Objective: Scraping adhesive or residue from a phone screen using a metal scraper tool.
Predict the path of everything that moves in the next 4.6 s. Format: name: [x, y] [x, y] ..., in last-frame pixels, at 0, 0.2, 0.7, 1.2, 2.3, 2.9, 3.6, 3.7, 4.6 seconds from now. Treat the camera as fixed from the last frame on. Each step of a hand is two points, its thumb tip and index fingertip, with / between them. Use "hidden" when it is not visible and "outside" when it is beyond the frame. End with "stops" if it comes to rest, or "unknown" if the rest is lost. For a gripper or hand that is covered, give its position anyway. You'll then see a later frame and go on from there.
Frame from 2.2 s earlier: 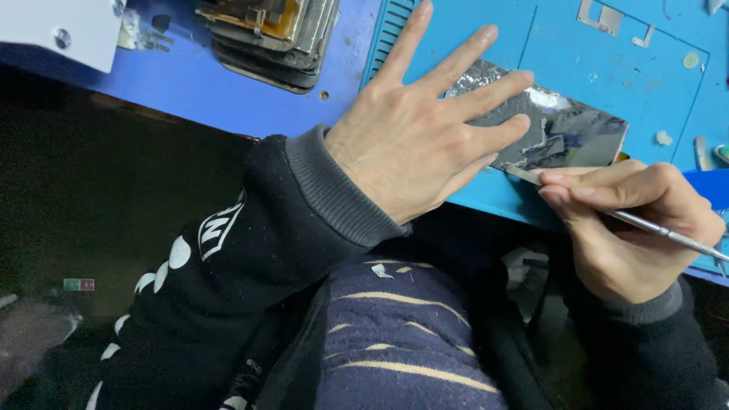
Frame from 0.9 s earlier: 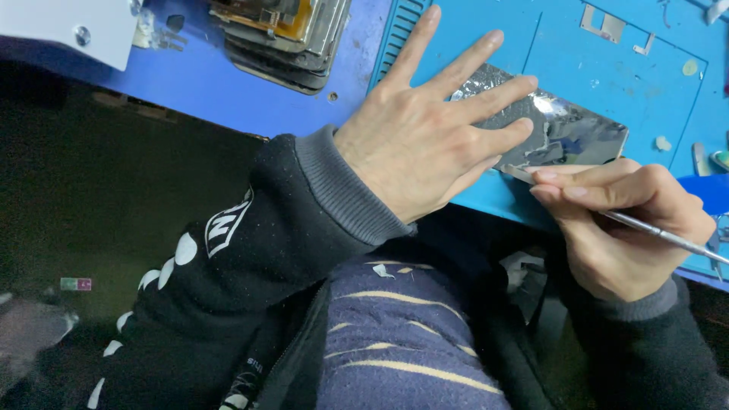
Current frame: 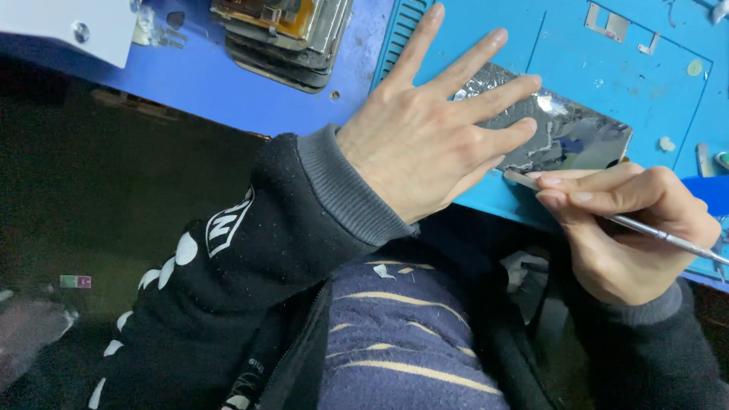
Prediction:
left hand: [495, 166]/[522, 122] [493, 165]/[522, 124] [495, 167]/[522, 124] [495, 167]/[520, 124] [492, 165]/[522, 122] [495, 165]/[520, 124] [472, 156]/[523, 122] [475, 158]/[524, 122] [478, 158]/[526, 121]

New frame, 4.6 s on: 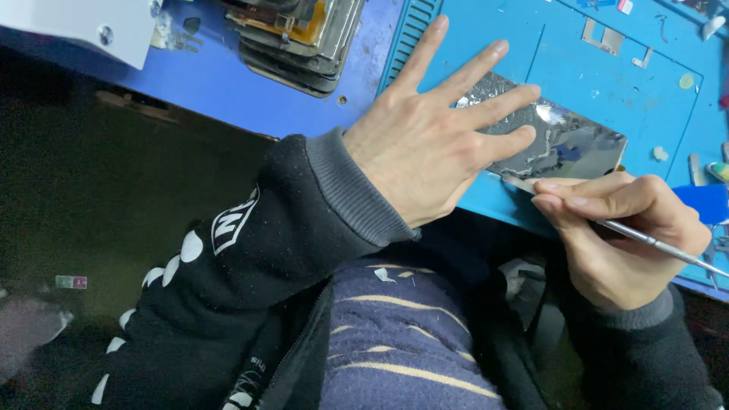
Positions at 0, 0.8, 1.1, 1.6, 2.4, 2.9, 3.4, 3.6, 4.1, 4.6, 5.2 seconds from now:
metal scraper tool: [621, 229] [617, 224] [616, 224] [618, 221] [702, 233] [712, 213] outside [699, 211] [646, 209] [622, 218] [625, 211]
left hand: [478, 161]/[523, 126] [480, 163]/[522, 126] [479, 164]/[520, 128] [485, 160]/[518, 127] [509, 153]/[559, 118] [518, 145]/[569, 113] [497, 145]/[544, 113] [491, 149]/[535, 118] [479, 147]/[525, 116] [471, 144]/[515, 119] [471, 148]/[516, 123]
right hand: [549, 191]/[581, 214] [549, 187]/[589, 208] [546, 189]/[585, 207] [550, 187]/[590, 205] [633, 181]/[660, 188] [611, 175]/[687, 161] [682, 183]/outside [631, 171]/[668, 185] [582, 175]/[618, 186] [570, 182]/[603, 195] [571, 180]/[607, 195]

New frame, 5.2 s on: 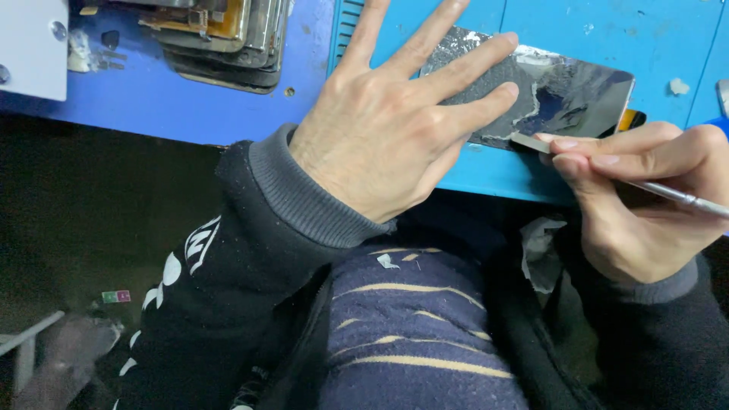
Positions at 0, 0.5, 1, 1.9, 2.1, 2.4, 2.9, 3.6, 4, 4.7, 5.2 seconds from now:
metal scraper tool: [649, 187] [652, 186] [666, 182] [672, 172] [659, 174] [666, 178] [660, 179] [665, 189] [654, 184] [649, 192] [649, 183]
right hand: [579, 152]/[626, 167] [576, 150]/[623, 165] [586, 152]/[631, 168] [586, 147]/[637, 173] [581, 143]/[630, 169] [582, 149]/[630, 173] [576, 146]/[626, 175] [579, 153]/[623, 176] [568, 149]/[615, 165] [563, 156]/[612, 173] [567, 149]/[610, 166]

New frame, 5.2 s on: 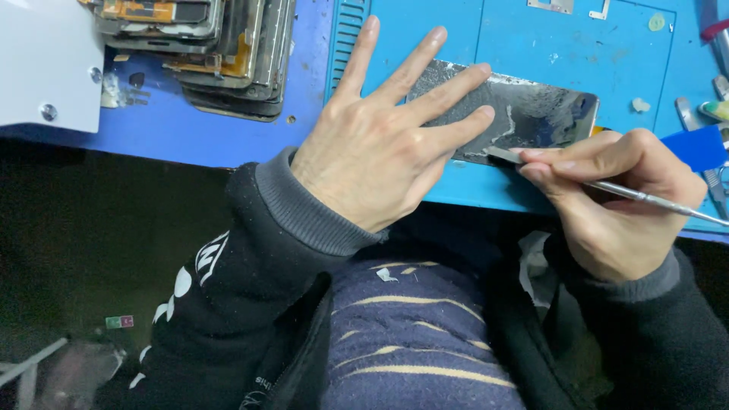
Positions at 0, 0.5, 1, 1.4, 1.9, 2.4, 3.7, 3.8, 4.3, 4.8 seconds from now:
metal scraper tool: [611, 188] [622, 197] [622, 196] [616, 194] [621, 198] [616, 196] [612, 197] [620, 197] [613, 195] [611, 194]

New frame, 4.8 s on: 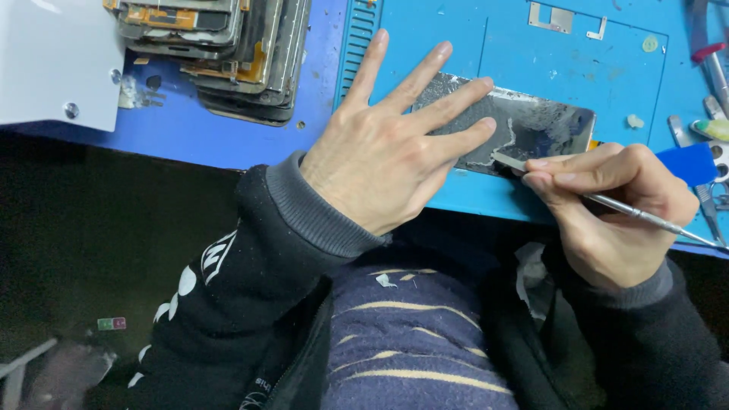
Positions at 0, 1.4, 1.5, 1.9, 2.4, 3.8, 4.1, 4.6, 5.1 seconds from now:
metal scraper tool: [608, 202] [607, 203] [615, 207] [626, 199] [650, 193] [649, 188] [650, 190] [676, 188] [659, 171]
left hand: [442, 166]/[483, 125] [447, 163]/[484, 126] [445, 164]/[481, 127] [445, 164]/[490, 120] [462, 152]/[511, 107] [469, 150]/[520, 106] [470, 153]/[521, 109] [471, 154]/[522, 110] [449, 155]/[492, 114]
right hand: [539, 174]/[578, 187] [538, 176]/[576, 187] [541, 179]/[578, 190] [543, 173]/[577, 189] [551, 172]/[569, 177] [554, 166]/[573, 171] [553, 168]/[576, 172] [579, 168]/[621, 153] [580, 152]/[608, 154]

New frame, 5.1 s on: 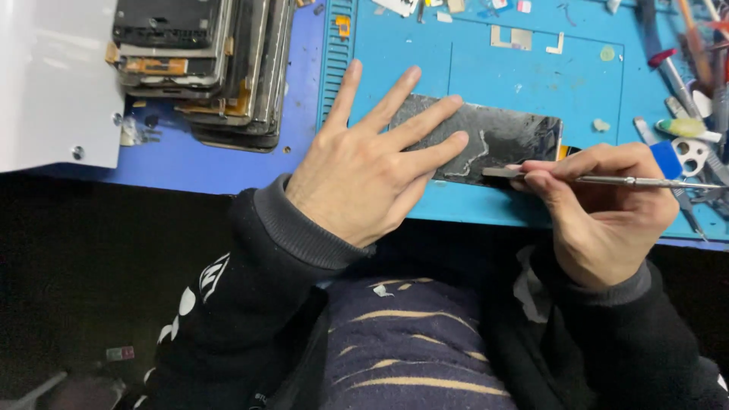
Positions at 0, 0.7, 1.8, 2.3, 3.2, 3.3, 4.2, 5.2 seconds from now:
metal scraper tool: [613, 180] [580, 193] [571, 194] [574, 196] [574, 193] [577, 200] [581, 202] [567, 197]
left hand: [425, 175]/[459, 137] [422, 177]/[446, 143] stops
right hand: [543, 166]/[568, 167] [520, 168]/[560, 184] [512, 175]/[552, 187] [514, 174]/[555, 188] [515, 177]/[556, 191] [519, 179]/[558, 195] [517, 179]/[559, 194] [513, 182]/[549, 191]

